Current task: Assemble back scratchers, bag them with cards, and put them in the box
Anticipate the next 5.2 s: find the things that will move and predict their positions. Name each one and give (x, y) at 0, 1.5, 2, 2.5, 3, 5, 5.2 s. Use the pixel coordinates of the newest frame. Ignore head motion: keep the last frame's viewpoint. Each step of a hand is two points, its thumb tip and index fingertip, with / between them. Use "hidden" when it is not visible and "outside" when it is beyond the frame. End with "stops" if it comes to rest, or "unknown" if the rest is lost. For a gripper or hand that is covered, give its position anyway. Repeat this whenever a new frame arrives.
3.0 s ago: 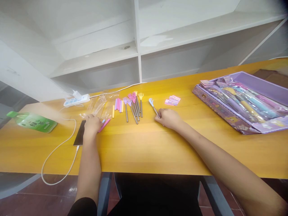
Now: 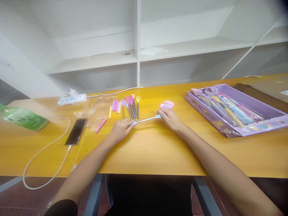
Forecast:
blue-claw telescopic back scratcher: (150, 119) (143, 126) (146, 121) (162, 135) (169, 139) (163, 143) (164, 144)
left hand: (134, 124)/(134, 123) (139, 129)/(137, 130) (142, 124)/(138, 124) (101, 141)/(98, 142) (107, 141)/(105, 143) (103, 139)/(97, 143) (104, 138)/(99, 141)
right hand: (157, 111)/(161, 117) (145, 127)/(146, 127) (150, 121)/(151, 122) unknown

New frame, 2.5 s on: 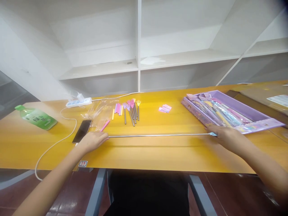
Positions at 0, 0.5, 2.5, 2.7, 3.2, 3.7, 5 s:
blue-claw telescopic back scratcher: (160, 135) (166, 138) (161, 142) (161, 143) (162, 140) (151, 145) (153, 131)
left hand: (105, 138)/(103, 140) (111, 139)/(108, 141) (108, 137)/(102, 141) (108, 136)/(104, 139) (106, 139)/(102, 141) (144, 146)/(140, 146) (107, 129)/(110, 130)

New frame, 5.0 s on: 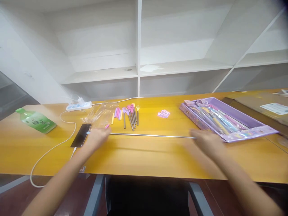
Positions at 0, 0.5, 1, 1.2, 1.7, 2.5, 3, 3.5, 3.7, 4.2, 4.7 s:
blue-claw telescopic back scratcher: (152, 136) (157, 141) (165, 139) (153, 145) (150, 142) (145, 126) (147, 128) (151, 125) (151, 126) (153, 126) (155, 129)
light blue handle sleeve: (90, 133) (84, 136) (90, 136) (123, 147) (127, 143) (138, 132) (139, 135) (145, 138) (145, 138) (148, 138) (163, 145)
clear plastic bag: hidden hidden hidden hidden hidden hidden hidden hidden (105, 121) (109, 119) (138, 118)
left hand: (107, 133)/(109, 133) (98, 136)/(101, 136) (107, 137)/(108, 139) (134, 145)/(135, 147) (143, 143)/(143, 145) (140, 132)/(141, 132) (142, 136)/(142, 135) unknown

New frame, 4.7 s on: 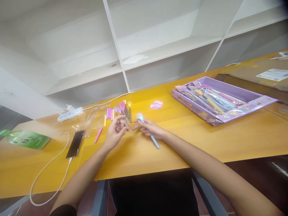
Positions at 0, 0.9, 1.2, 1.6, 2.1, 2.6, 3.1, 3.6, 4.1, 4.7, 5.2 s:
blue-claw telescopic back scratcher: (145, 125) (147, 122) (145, 124) (148, 122) (146, 124) (146, 124) (151, 117) (144, 116) (141, 121) (141, 123) (140, 125)
light blue handle sleeve: (155, 142) (150, 140) (149, 142) (152, 139) (153, 141) (152, 141) (152, 135) hidden hidden hidden hidden
clear plastic bag: (123, 118) (132, 126) (131, 127) (129, 127) (125, 124) (122, 126) (114, 121) (114, 122) (113, 122) (113, 122) (113, 124)
left hand: (128, 127)/(126, 118) (133, 135)/(137, 121) (134, 137)/(138, 123) (130, 132)/(132, 121) (128, 129)/(128, 119) (131, 129)/(129, 122) (123, 123)/(121, 117) (122, 124)/(120, 116) (123, 124)/(120, 117) (123, 124)/(119, 116) (126, 126)/(121, 120)
right hand: (138, 120)/(136, 122) (135, 124)/(143, 123) (134, 126)/(143, 125) (137, 122)/(140, 122) (136, 127)/(136, 126) (135, 127)/(139, 126) (145, 116)/(143, 114) (143, 119)/(140, 119) (143, 122)/(136, 121) (142, 124)/(143, 124) (140, 126)/(142, 126)

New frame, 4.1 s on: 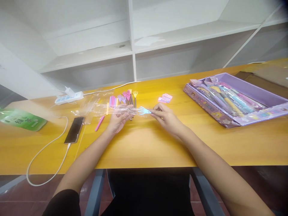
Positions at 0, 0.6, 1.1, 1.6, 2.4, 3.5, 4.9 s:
blue-claw telescopic back scratcher: (151, 113) (150, 115) (149, 117) (146, 116) (142, 121) (127, 114) (130, 115)
clear plastic bag: (118, 110) (118, 111) (117, 113) (119, 109) (118, 109) (123, 111) (132, 117)
left hand: (129, 114)/(126, 106) (130, 114)/(125, 105) (133, 117)/(127, 110) (138, 121)/(135, 110) (140, 121)/(141, 121) (136, 119)/(137, 116) (150, 136)/(151, 134)
right hand: (152, 115)/(145, 112) (151, 116)/(152, 117) (149, 118)/(150, 118) (147, 119)/(151, 120) (142, 123)/(146, 125) (144, 129)/(144, 125) (143, 126)/(147, 127)

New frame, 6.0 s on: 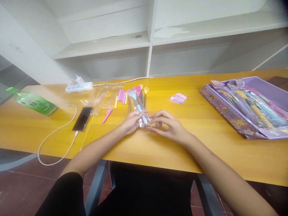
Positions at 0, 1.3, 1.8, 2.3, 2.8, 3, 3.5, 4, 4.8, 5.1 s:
blue-claw telescopic back scratcher: (137, 105) (142, 107) (143, 107) (144, 106) (152, 109) (152, 108) (150, 107) (151, 107) (156, 132) (156, 134)
light blue handle sleeve: (142, 116) (147, 120) (148, 120) (147, 118) (152, 124) (153, 122) (153, 120) (153, 121) (161, 147) (162, 150)
clear plastic bag: (138, 107) (143, 108) (143, 109) (144, 109) (152, 109) (152, 109) (150, 108) (151, 108) (155, 131) (155, 133)
left hand: (144, 112)/(148, 112) (151, 120)/(154, 121) (151, 121)/(153, 123) (155, 129)/(155, 122) (156, 132)/(158, 126) (155, 127)/(151, 129) (152, 124)/(151, 127) (151, 120)/(151, 118) (146, 113)/(146, 107) (145, 113)/(146, 107)
right hand: (155, 128)/(150, 124) (152, 124)/(153, 124) (152, 123)/(153, 123) (156, 117)/(155, 120) (151, 123)/(155, 125) (153, 119)/(156, 123) (152, 125)/(155, 128) (153, 126)/(161, 131) (151, 123)/(149, 122) (151, 126)/(151, 126)

